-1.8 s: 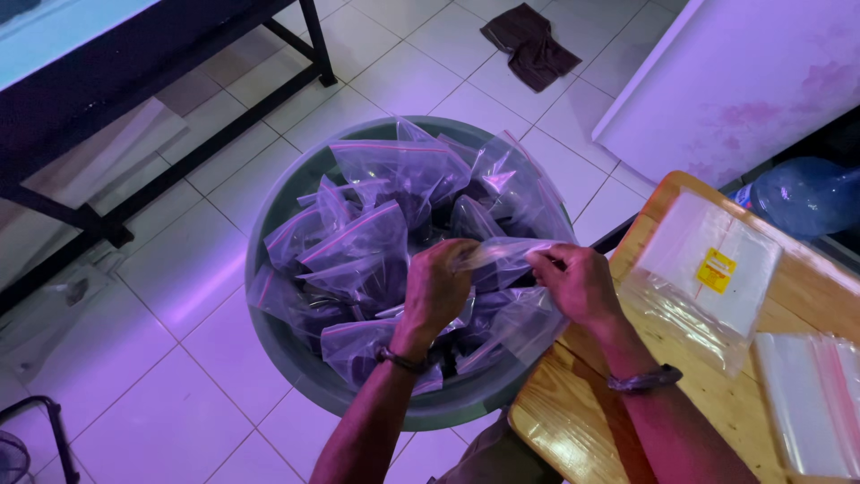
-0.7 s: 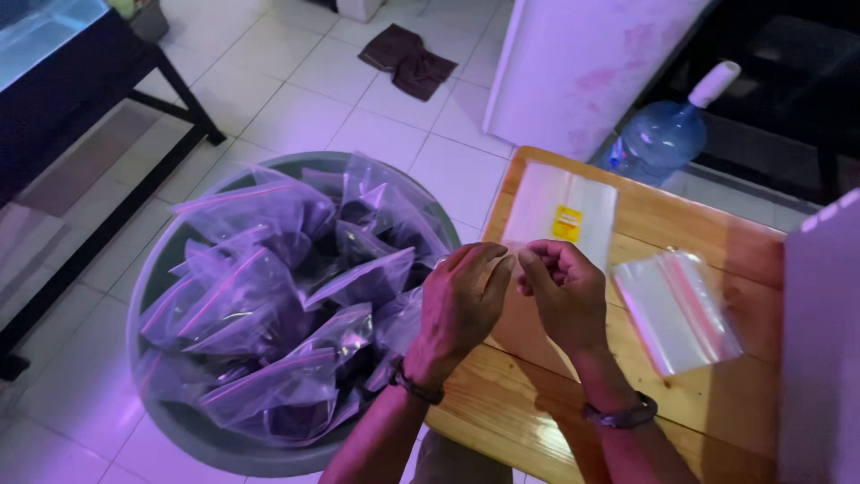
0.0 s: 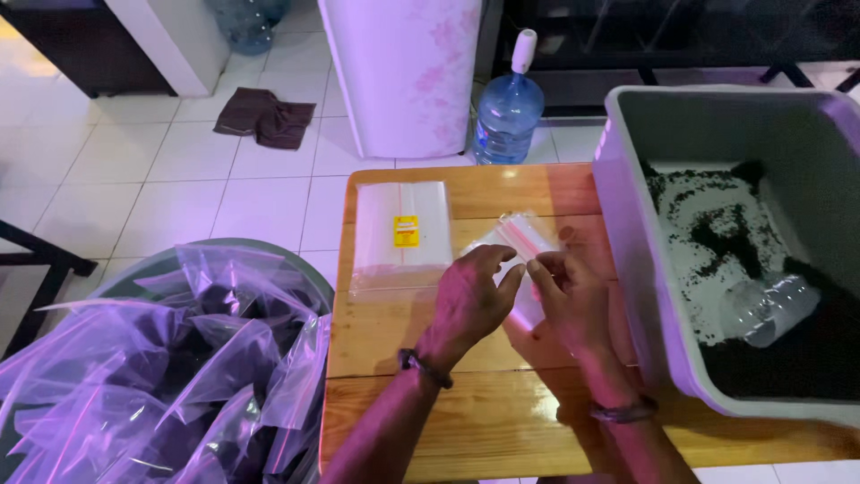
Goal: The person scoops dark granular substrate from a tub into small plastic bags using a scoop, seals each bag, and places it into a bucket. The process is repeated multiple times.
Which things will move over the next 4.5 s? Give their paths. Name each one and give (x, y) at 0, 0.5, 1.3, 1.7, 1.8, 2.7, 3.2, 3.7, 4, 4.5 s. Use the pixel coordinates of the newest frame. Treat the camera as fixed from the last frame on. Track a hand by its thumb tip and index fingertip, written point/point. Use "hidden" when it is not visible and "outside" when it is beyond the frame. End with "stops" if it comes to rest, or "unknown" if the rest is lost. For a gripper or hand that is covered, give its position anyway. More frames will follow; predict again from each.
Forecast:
clear zip bag with red seal: (517, 262) (517, 265) (487, 282) (475, 255) (486, 262) (532, 267) (535, 258) (526, 252) (526, 253) (500, 246)
left hand: (521, 268)/(514, 254) (523, 297)/(512, 269) (486, 270)/(479, 263) (466, 234)/(456, 210) (477, 235)/(468, 209) (519, 263)/(520, 252) (528, 267)/(531, 264) (527, 276)/(537, 276) (527, 276)/(530, 273) (537, 276)/(527, 270)
right hand: (533, 264)/(537, 262) (539, 284)/(542, 282) (522, 294)/(520, 264) (515, 291)/(511, 277) (521, 285)/(517, 266) (544, 273)/(543, 257) (527, 285)/(529, 286) (511, 295)/(523, 295) (530, 280)/(531, 287) (534, 280)/(527, 275)

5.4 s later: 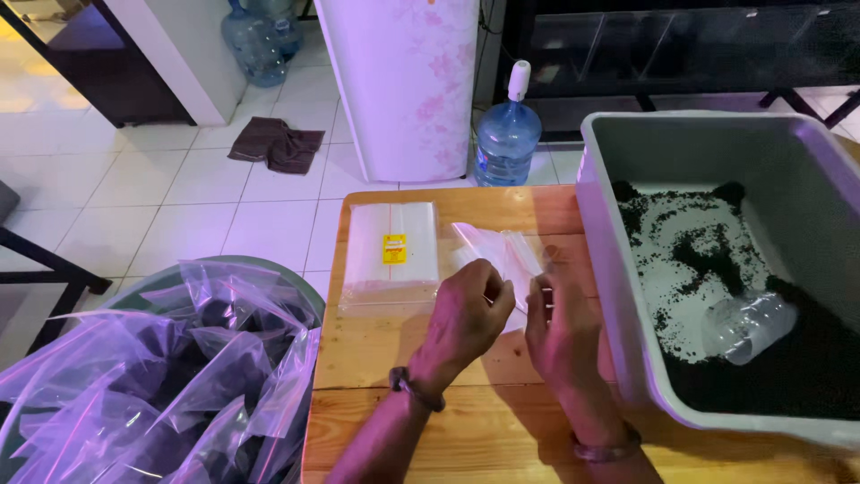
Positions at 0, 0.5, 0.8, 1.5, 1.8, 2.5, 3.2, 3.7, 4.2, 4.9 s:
clear zip bag with red seal: (494, 261) (575, 256) (648, 266) outside (758, 309) (728, 316) stops
clear plastic bottle scoop: (748, 325) (748, 325) hidden hidden hidden hidden (720, 346) hidden hidden hidden
left hand: (507, 282)/(497, 294) (557, 281)/(559, 277) (631, 286)/(614, 270) outside/(830, 241) (756, 285)/(740, 271) (720, 294)/(695, 288) (719, 293)/(698, 286) (718, 299)/(697, 290) (710, 304)/(693, 296) (708, 305)/(688, 298)
right hand: (532, 286)/(542, 279) (594, 281)/(594, 243) (680, 277)/(673, 248) (769, 331)/(753, 323) (755, 342)/(728, 312) (758, 370)/(739, 308) (755, 371)/(718, 319) (784, 276)/(751, 262) (758, 290)/(761, 280) (766, 324)/(756, 305)

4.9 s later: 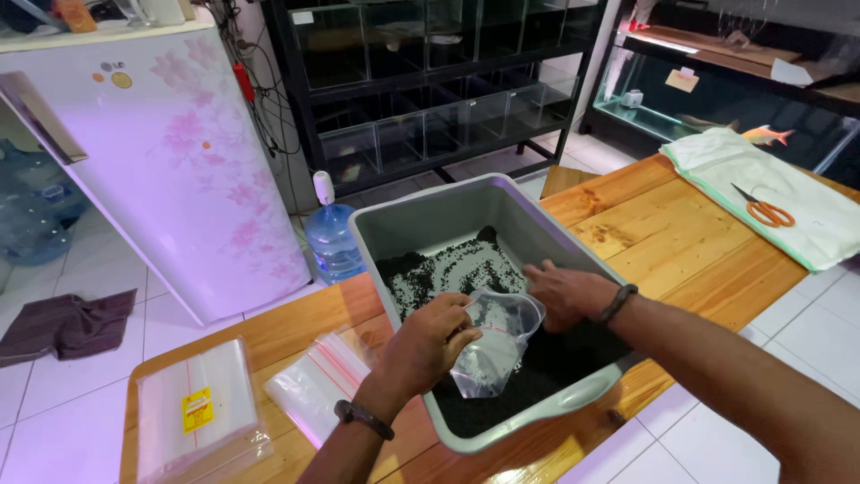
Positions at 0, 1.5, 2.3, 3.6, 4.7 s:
clear plastic bottle scoop: hidden (557, 251) (505, 273) (561, 329) (545, 248)
left hand: (478, 336)/(463, 337) (479, 304)/(463, 307) (492, 310)/(480, 311) stops
right hand: (548, 323)/(537, 311) (569, 235)/(546, 224) (504, 264)/(494, 235) (571, 311)/(544, 310) (560, 234)/(549, 217)

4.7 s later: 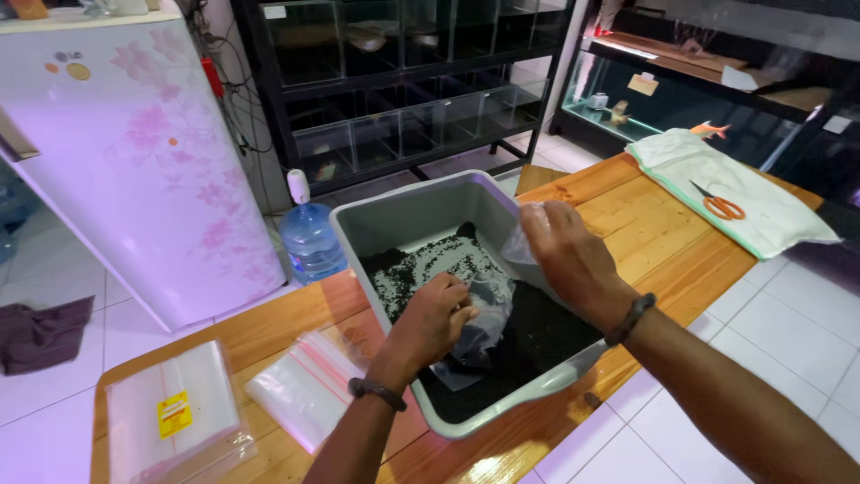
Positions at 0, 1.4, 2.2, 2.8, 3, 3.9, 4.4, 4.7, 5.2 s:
clear plastic bottle scoop: (524, 242) (524, 255) (532, 289) (538, 311) (532, 311) (510, 242) (520, 292) (524, 316) (546, 276)
right hand: (539, 228)/(527, 211) (533, 251)/(525, 223) (517, 263)/(500, 256) (540, 308)/(520, 306) (540, 293)/(521, 288) (516, 242)/(496, 219) (519, 283)/(496, 269) (533, 317)/(516, 305) (565, 265)/(549, 254)

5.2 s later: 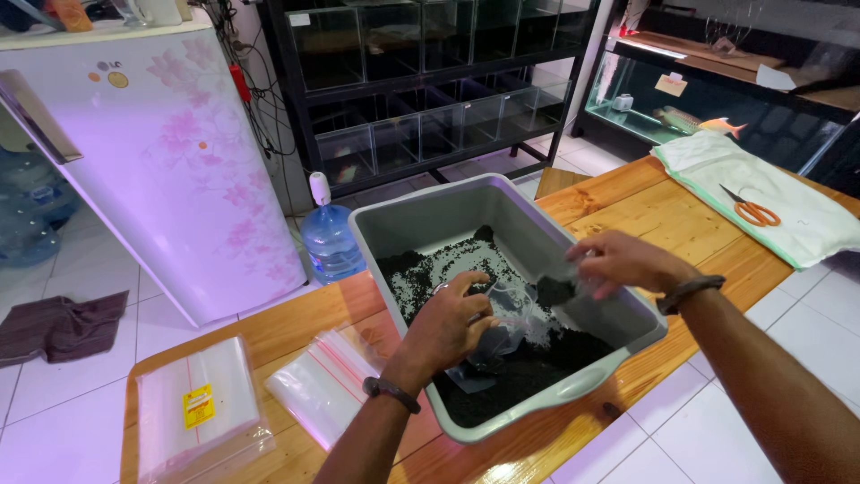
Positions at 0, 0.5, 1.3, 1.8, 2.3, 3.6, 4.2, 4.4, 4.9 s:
clear plastic bottle scoop: (564, 280) (510, 273) (535, 308) (547, 325) (564, 315) (511, 277) (524, 313) (535, 328) (577, 300)
right hand: (584, 269)/(567, 257) (525, 266)/(505, 237) (525, 276)/(505, 273) (563, 321)/(541, 318) (572, 298)/(553, 296) (519, 269)/(498, 248) (534, 329)/(515, 298) (538, 344)/(531, 326) (567, 281)/(555, 283)

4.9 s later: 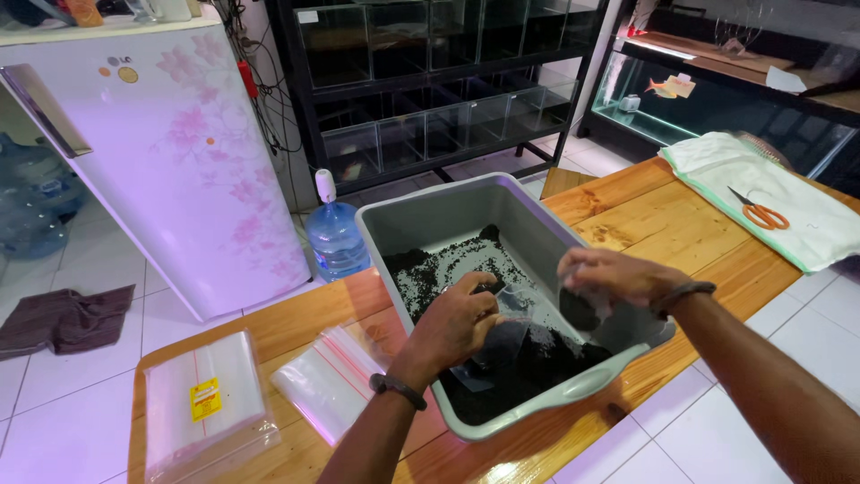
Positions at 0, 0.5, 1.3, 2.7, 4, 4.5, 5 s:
clear plastic bottle scoop: (582, 301) (519, 273) (538, 318) (523, 283) (561, 341) (555, 270) (540, 267)
right hand: (572, 281)/(560, 283) (521, 258)/(522, 224) (538, 315)/(525, 284) (519, 266)/(518, 235) (550, 335)/(540, 334) (551, 254)/(555, 240) (538, 264)/(540, 225)

